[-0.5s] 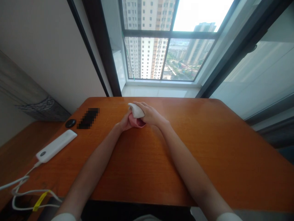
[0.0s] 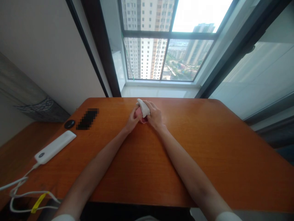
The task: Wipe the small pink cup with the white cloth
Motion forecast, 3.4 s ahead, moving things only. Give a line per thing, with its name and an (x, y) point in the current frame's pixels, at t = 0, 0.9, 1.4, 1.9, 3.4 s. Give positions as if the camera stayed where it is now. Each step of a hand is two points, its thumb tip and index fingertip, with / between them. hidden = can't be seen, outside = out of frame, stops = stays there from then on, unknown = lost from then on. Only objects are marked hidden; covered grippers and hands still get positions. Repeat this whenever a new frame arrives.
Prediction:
white cloth: (144, 108) (152, 105) (153, 105) (150, 106) (147, 108)
right hand: (148, 113)/(142, 102) (151, 108)/(148, 102) (153, 107)/(148, 103) (151, 108)/(148, 103) (146, 112)/(146, 102)

